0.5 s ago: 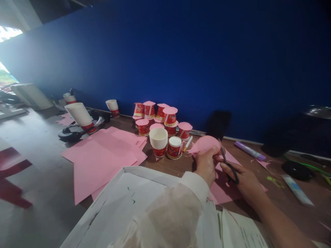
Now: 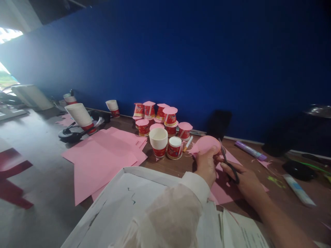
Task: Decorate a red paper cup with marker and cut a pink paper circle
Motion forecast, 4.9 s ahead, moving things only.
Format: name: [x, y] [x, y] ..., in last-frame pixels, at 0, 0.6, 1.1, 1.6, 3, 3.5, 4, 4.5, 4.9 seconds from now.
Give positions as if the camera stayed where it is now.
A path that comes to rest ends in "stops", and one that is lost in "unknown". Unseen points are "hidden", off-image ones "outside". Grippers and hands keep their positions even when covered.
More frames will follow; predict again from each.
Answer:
paper cup with pink paper circle top: [206, 146] [207, 146] [206, 146] [206, 146] [214, 143] [212, 145] stops

